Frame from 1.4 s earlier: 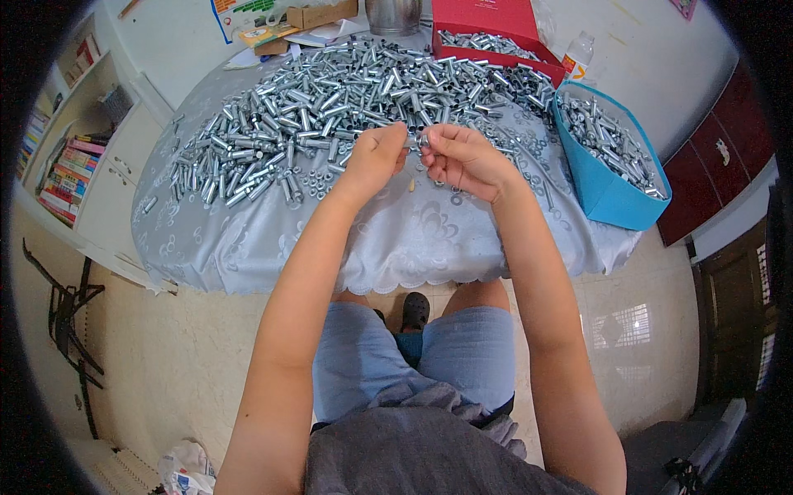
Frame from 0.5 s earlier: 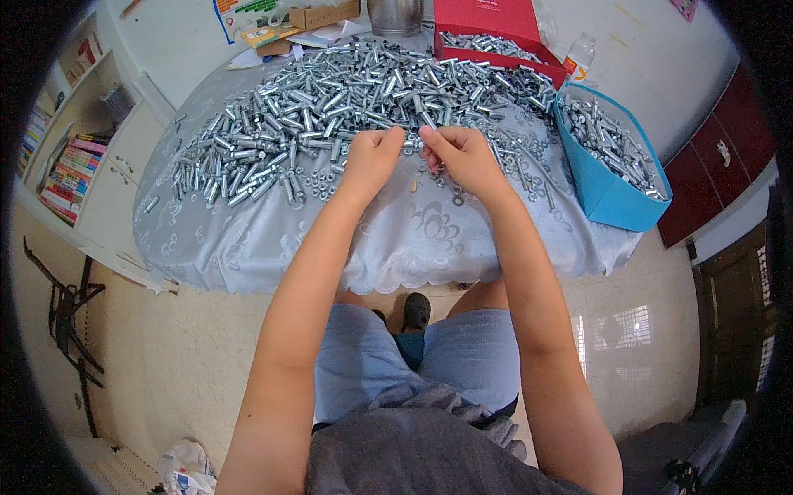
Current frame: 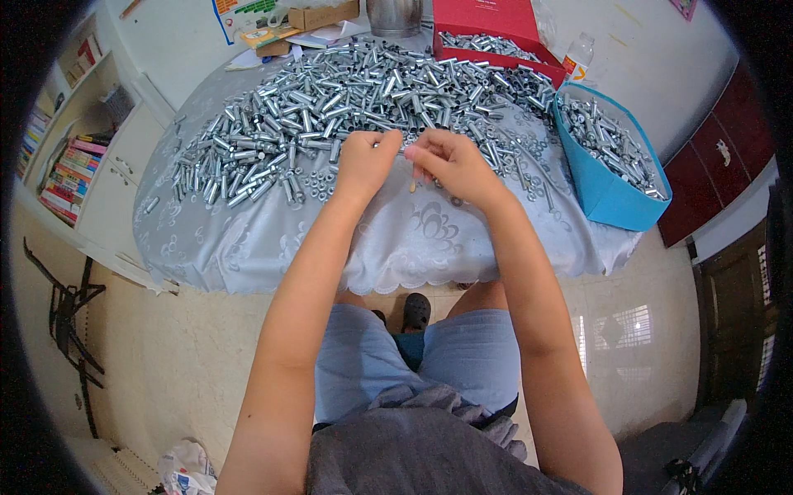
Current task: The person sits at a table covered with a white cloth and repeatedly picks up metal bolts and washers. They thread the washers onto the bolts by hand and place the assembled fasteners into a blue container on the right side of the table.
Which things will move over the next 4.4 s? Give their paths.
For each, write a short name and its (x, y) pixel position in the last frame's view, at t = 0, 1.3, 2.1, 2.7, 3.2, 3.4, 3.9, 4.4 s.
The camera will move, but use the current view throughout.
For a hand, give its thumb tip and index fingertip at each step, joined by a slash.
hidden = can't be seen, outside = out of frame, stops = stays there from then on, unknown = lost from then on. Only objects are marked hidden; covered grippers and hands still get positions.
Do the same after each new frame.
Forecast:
silver sleeve anchor bolt: (403, 144) (404, 144) (407, 142) (405, 142) (431, 207) (431, 214) hidden hidden
left hand: (394, 134)/(386, 160) (398, 128)/(395, 154) (394, 120)/(391, 152) (399, 122)/(394, 154) (440, 191)/(414, 205) (438, 184)/(417, 201) (325, 99)/(371, 117) (409, 154)/(399, 136)
right hand: (408, 158)/(411, 154) (410, 146)/(422, 176) (409, 151)/(414, 146) (418, 144)/(421, 158) (472, 102)/(459, 126) unknown

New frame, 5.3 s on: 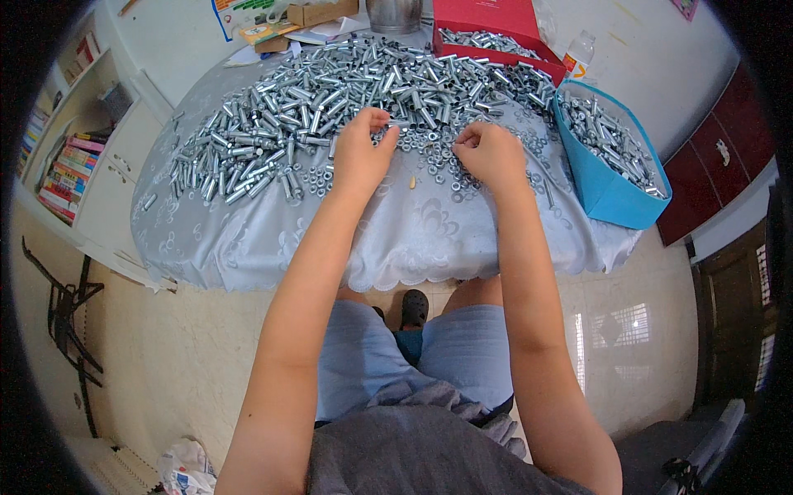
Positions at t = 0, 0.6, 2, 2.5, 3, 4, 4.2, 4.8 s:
silver metal sleeve: hidden (407, 127) (428, 134) (411, 119) (418, 128) (387, 120) (397, 125) (407, 130)
silver threaded bolt: (456, 145) (445, 142) (427, 116) (419, 126) (421, 128) (396, 122) (408, 127) (415, 130)
small metal washer: hidden hidden hidden hidden hidden (444, 152) (428, 128) (425, 127)
left hand: (397, 132)/(385, 118) (400, 123)/(386, 106) (429, 147)/(408, 109) (402, 115)/(402, 102) (412, 118)/(410, 138) (382, 108)/(377, 135) (390, 114)/(384, 139) (403, 116)/(387, 141)
right hand: (463, 149)/(466, 145) (457, 147)/(458, 138) (438, 119)/(434, 107) (422, 135)/(423, 130) (429, 124)/(426, 139) (447, 151)/(450, 146) (429, 136)/(432, 133) (430, 128)/(430, 121)

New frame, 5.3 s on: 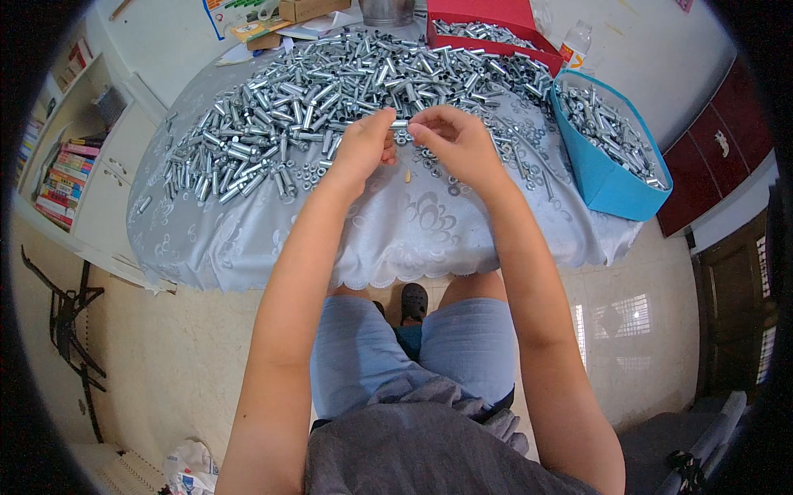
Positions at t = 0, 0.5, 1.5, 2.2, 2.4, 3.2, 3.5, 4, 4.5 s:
silver metal sleeve: (399, 124) (382, 111) (391, 119) (400, 123) (401, 124) (396, 119) stops
silver threaded bolt: (405, 124) (390, 109) (400, 119) (409, 122) (410, 124) (405, 119) stops
small metal washer: hidden (446, 149) (440, 119) (417, 118) (417, 120) hidden hidden hidden hidden
left hand: (393, 109)/(382, 136) (376, 102)/(366, 126) (386, 108)/(375, 131) (395, 112)/(381, 135) (395, 112)/(382, 136) (390, 106)/(380, 132) stops
right hand: (415, 129)/(415, 126) (458, 148)/(447, 143) (442, 127)/(444, 126) (423, 119)/(421, 117) (423, 119)/(421, 117) (422, 141)/(422, 123) (439, 161)/(428, 151) (424, 170)/(418, 160) (422, 159)/(420, 151)

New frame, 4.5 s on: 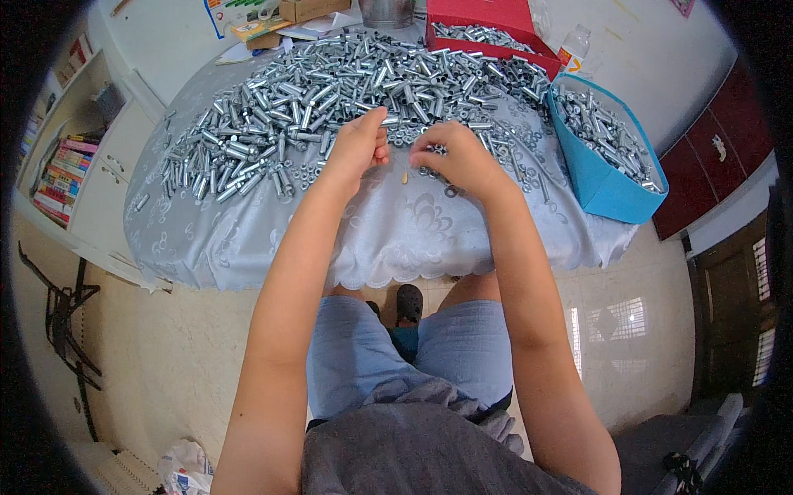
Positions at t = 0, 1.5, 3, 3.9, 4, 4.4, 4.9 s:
silver metal sleeve: (390, 120) (406, 130) (398, 125) stops
silver threaded bolt: (399, 120) (412, 130) (406, 125) stops
silver hex nut: (414, 157) (421, 129) (416, 130) stops
left hand: (386, 110)/(378, 131) (404, 112)/(404, 137) (392, 110)/(385, 136) stops
right hand: (419, 160)/(417, 152) (430, 127)/(422, 125) (414, 140)/(420, 121) (417, 139)/(419, 126) (419, 136)/(424, 134) (418, 138)/(422, 124) (417, 140)/(422, 128)

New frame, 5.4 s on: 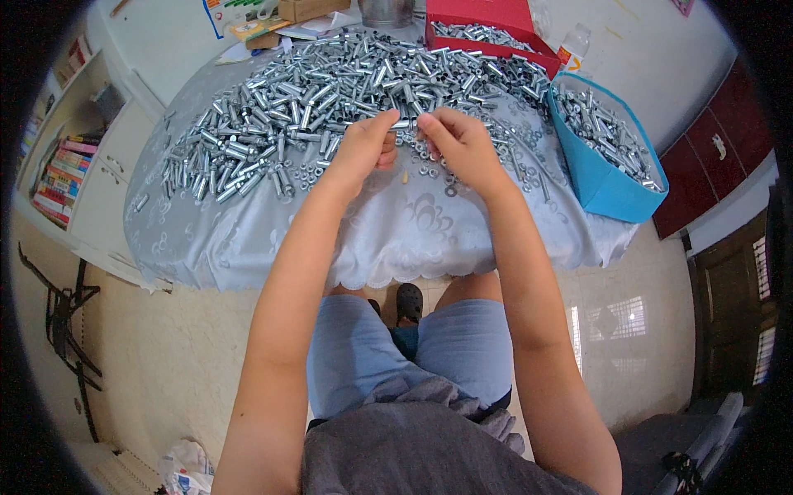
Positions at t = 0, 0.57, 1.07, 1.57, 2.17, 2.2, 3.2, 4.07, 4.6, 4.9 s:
silver threaded bolt: hidden hidden hidden hidden (437, 160) (436, 155) (431, 122) (431, 130) (411, 116) (402, 111)
silver metal sleeve: hidden hidden hidden hidden (485, 127) (486, 126) (468, 109) (445, 123) (408, 114) (399, 110)
left hand: (399, 116)/(388, 140) (300, 83)/(349, 92) (307, 84)/(348, 99) (442, 175)/(435, 154) (445, 171)/(445, 157) (443, 166)/(442, 153) (411, 121)/(415, 119) (427, 135)/(430, 135) (400, 110)/(398, 137) (379, 100)/(384, 130)
right hand: (422, 123)/(424, 131) (500, 81)/(474, 97) (503, 82)/(479, 98) (509, 82)/(485, 97) (497, 128)/(500, 127) (496, 127)/(498, 125) (476, 107)/(467, 98) (463, 116)/(451, 117) (457, 145)/(454, 128) (467, 150)/(465, 136)

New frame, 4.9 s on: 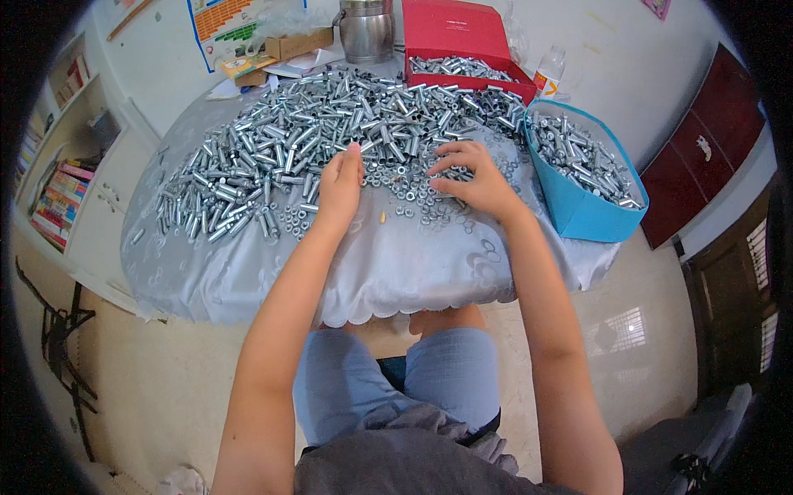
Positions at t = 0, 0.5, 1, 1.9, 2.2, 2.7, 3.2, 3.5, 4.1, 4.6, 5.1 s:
silver threaded bolt: (376, 154) (362, 147) (349, 141) hidden hidden hidden (388, 157) (393, 161) (394, 162) (374, 145) (390, 159)
silver metal sleeve: (373, 153) (359, 148) (346, 142) hidden hidden hidden (383, 157) (389, 161) (389, 162) (367, 146) (381, 159)
small metal washer: hidden hidden hidden (427, 227) (424, 228) (425, 228) (409, 152) (409, 155) (402, 161) hidden hidden
silver hex nut: hidden hidden hidden hidden hidden hidden hidden hidden hidden (410, 195) (403, 160)
left hand: (354, 145)/(361, 173) (352, 143)/(359, 172) (337, 140)/(345, 167) unknown
right hand: (440, 187)/(438, 174) (479, 234)/(481, 225) (469, 145)/(466, 148) (434, 233)/(434, 225) (437, 233)/(428, 221) (432, 227)/(432, 222) (417, 152)/(410, 148) (415, 155)/(410, 151) (407, 164)/(405, 162) (415, 199)/(419, 188) (410, 163)/(409, 159)

